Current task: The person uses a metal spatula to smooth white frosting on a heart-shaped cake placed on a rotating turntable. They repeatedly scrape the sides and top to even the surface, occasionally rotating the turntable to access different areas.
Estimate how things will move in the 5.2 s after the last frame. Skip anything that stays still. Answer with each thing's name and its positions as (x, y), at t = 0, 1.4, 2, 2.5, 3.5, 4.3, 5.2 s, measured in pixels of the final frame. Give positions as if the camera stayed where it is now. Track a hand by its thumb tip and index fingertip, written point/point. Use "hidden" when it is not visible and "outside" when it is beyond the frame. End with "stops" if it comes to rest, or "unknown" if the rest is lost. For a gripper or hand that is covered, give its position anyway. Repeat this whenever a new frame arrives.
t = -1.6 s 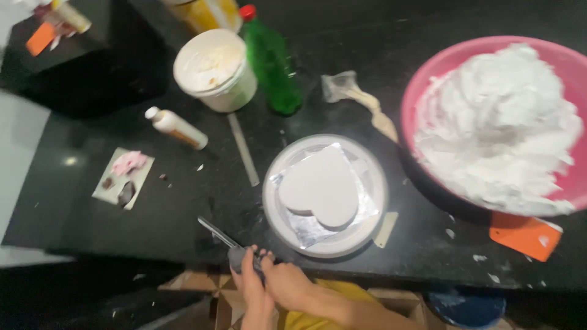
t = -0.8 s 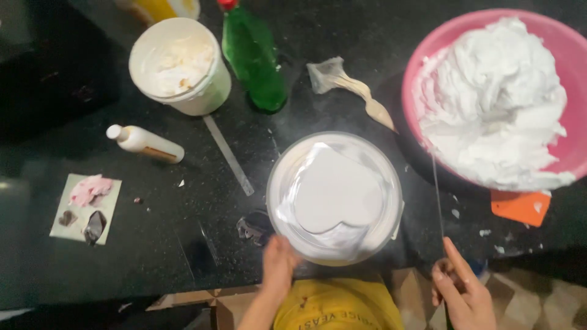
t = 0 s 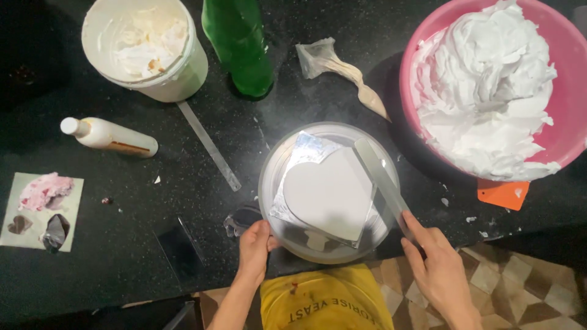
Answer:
metal icing spatula with dark handle: (390, 192) (316, 228) (421, 233) (419, 224) (415, 203) stops
flat steel ruler: (210, 147) (210, 147) (189, 152) (191, 155) (197, 154) (257, 248) (218, 236)
dark grey wiping cloth: (242, 222) (242, 222) (242, 222) (242, 222) (242, 222) (242, 222) (227, 266)
round cake turntable: (329, 192) (328, 193) (314, 192) stops
white heart-shaped cake on foil board: (330, 192) (315, 192) stops
left hand: (265, 223)/(278, 226) (266, 225)/(279, 228) (219, 172)/(200, 166) (209, 183)/(191, 178) (205, 195)/(189, 195) (253, 276)/(246, 262) (228, 251)/(226, 253)
right hand: (405, 244)/(407, 213) (349, 277)/(338, 244) (430, 275)/(425, 265) unknown

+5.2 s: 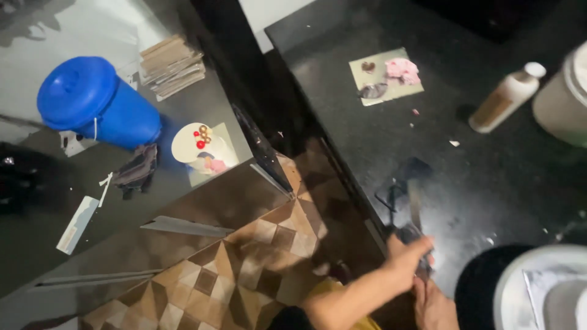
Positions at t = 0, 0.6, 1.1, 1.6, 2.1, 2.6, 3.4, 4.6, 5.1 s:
flat steel ruler: (415, 218) (531, 317) outside outside outside outside outside (439, 277) outside
dark grey wiping cloth: (415, 246) (454, 235) (458, 234) (458, 234) (458, 234) (458, 234) (458, 234) (433, 186) (459, 229)
round cake turntable: (548, 295) (548, 295) (570, 321) outside outside outside outside outside outside
white heart-shaped cake on foil board: (569, 310) (569, 310) outside outside outside outside outside outside outside
left hand: (432, 242)/(423, 239) (470, 224)/(457, 203) (487, 247)/(493, 255) (462, 273)/(457, 285) (488, 269)/(483, 283) (489, 270)/(484, 284) (484, 268)/(481, 282) (459, 181)/(446, 161) (472, 282)/(470, 290)

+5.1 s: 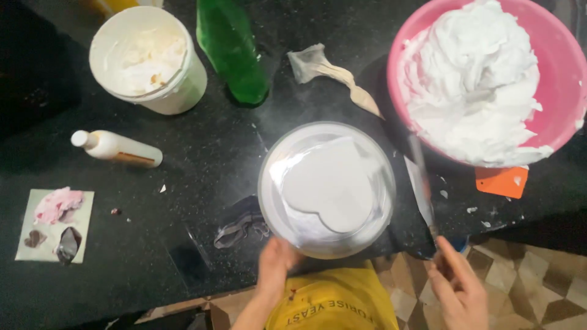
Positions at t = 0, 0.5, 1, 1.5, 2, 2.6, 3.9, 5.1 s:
flat steel ruler: (425, 188) (385, 168) (376, 170) (352, 183) (325, 200) (273, 248) (360, 191) (375, 170)
dark grey wiping cloth: (240, 225) (240, 225) (240, 225) (240, 225) (240, 225) (246, 210) (236, 235) (236, 235)
round cake turntable: (327, 190) (329, 190) (328, 190) (328, 190) (324, 191) (324, 189) (319, 201) (327, 186)
white heart-shaped cake on foil board: (329, 186) (332, 184) (328, 186) (328, 186) (328, 186) (328, 186) (323, 196) (328, 188)
left hand: (282, 236)/(290, 236) (270, 224)/(282, 227) (272, 223)/(284, 225) (272, 224)/(284, 226) (270, 225)/(284, 228) (255, 216)/(239, 202) (266, 224)/(255, 206) (270, 222)/(284, 225)
right hand: (433, 275)/(441, 245) (409, 230)/(410, 204) (402, 228)/(402, 203) (384, 240)/(381, 214) (365, 256)/(356, 230) (333, 299)/(323, 279) (395, 256)/(392, 225) (404, 227)/(404, 201)

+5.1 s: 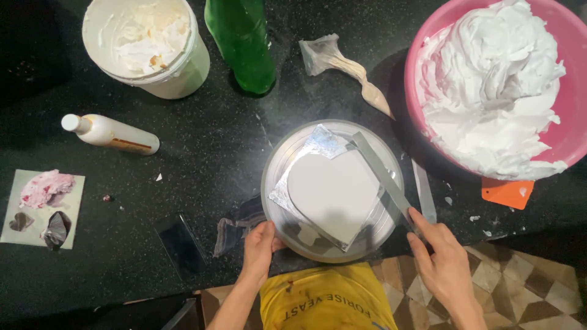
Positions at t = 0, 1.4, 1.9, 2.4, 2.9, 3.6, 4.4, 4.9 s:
flat steel ruler: (383, 177) (289, 264) (210, 219) (301, 271) (416, 186) (378, 171) (353, 182) (327, 204)
dark grey wiping cloth: (238, 228) (235, 227) (240, 250) (226, 223) (231, 230) stops
left hand: (270, 223)/(284, 227) (255, 213)/(242, 197) (233, 254)/(229, 235) (222, 223)/(201, 210) (277, 243)/(287, 241) (266, 218)/(278, 220) stops
right hand: (411, 238)/(413, 211) (346, 299)/(328, 276) (262, 260)/(261, 246) (355, 312)/(344, 288) (428, 259)/(434, 230) (404, 231)/(405, 204) (388, 242)/(382, 216) (369, 261)/(360, 232)

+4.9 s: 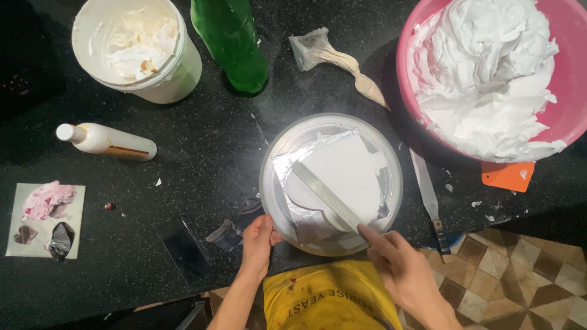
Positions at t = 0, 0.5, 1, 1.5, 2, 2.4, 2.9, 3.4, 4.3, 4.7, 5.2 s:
flat steel ruler: (330, 199) (243, 252) (229, 254) (378, 159) (368, 155) (347, 173) (319, 200) (233, 261) (305, 268) (395, 169) (383, 164)
dark grey wiping cloth: (233, 228) (228, 233) (211, 245) (225, 228) (225, 228) (225, 228) (225, 228) (232, 212) (193, 212) (237, 214) (237, 214)
white heart-shaped cake on foil board: (337, 182) (337, 182) (337, 182) (328, 188) (327, 189) (323, 186) (323, 186) (323, 186) (323, 186) (327, 178) (329, 179)
left hand: (268, 217)/(281, 221) (263, 227)/(249, 210) (200, 235)/(189, 228) (264, 208)/(261, 196) (265, 204)/(267, 193) (265, 202)/(269, 190) (266, 201)/(270, 189) (251, 203)/(238, 193) (182, 202)/(178, 195) (268, 220)/(278, 215) (265, 215)/(279, 216)
right hand: (374, 256)/(364, 227) (307, 293)/(293, 279) (274, 288)/(264, 265) (412, 223)/(411, 193) (404, 213)/(401, 184) (388, 226)/(381, 198) (370, 249)/(355, 221) (311, 289)/(297, 271) (343, 285)/(333, 270) (415, 245)/(418, 212) (408, 227)/(410, 199)

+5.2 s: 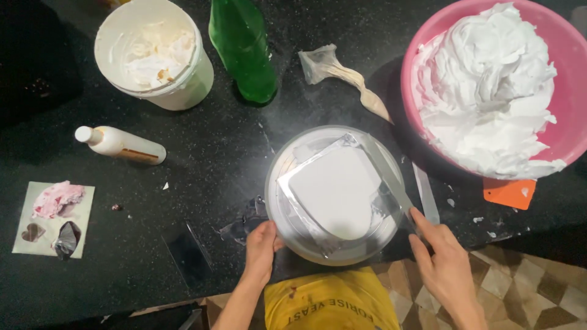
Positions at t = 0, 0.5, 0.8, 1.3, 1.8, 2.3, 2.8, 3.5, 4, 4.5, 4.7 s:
flat steel ruler: (390, 177) (377, 179) (349, 194) (313, 227) (237, 239) (260, 263) (384, 183) (374, 165) (342, 184) (324, 206) (316, 222)
dark grey wiping cloth: (243, 224) (243, 224) (243, 224) (243, 224) (243, 231) (223, 231) (236, 209) stops
left hand: (271, 223)/(284, 224) (274, 222)/(286, 223) (273, 222)/(285, 223) (270, 223)/(282, 223) (245, 223)/(236, 217) (206, 222)/(190, 219) (265, 198)/(265, 186) (271, 202)/(280, 197) stops
right hand: (414, 240)/(416, 212) (403, 243)/(403, 213) (385, 254)/(379, 225) (362, 278)/(351, 244) (289, 273)/(277, 268) (301, 290)/(298, 277) (411, 251)/(410, 222) (402, 219)/(402, 194) (380, 235)/(374, 210) (370, 252)/(358, 226) (367, 264)/(352, 240)

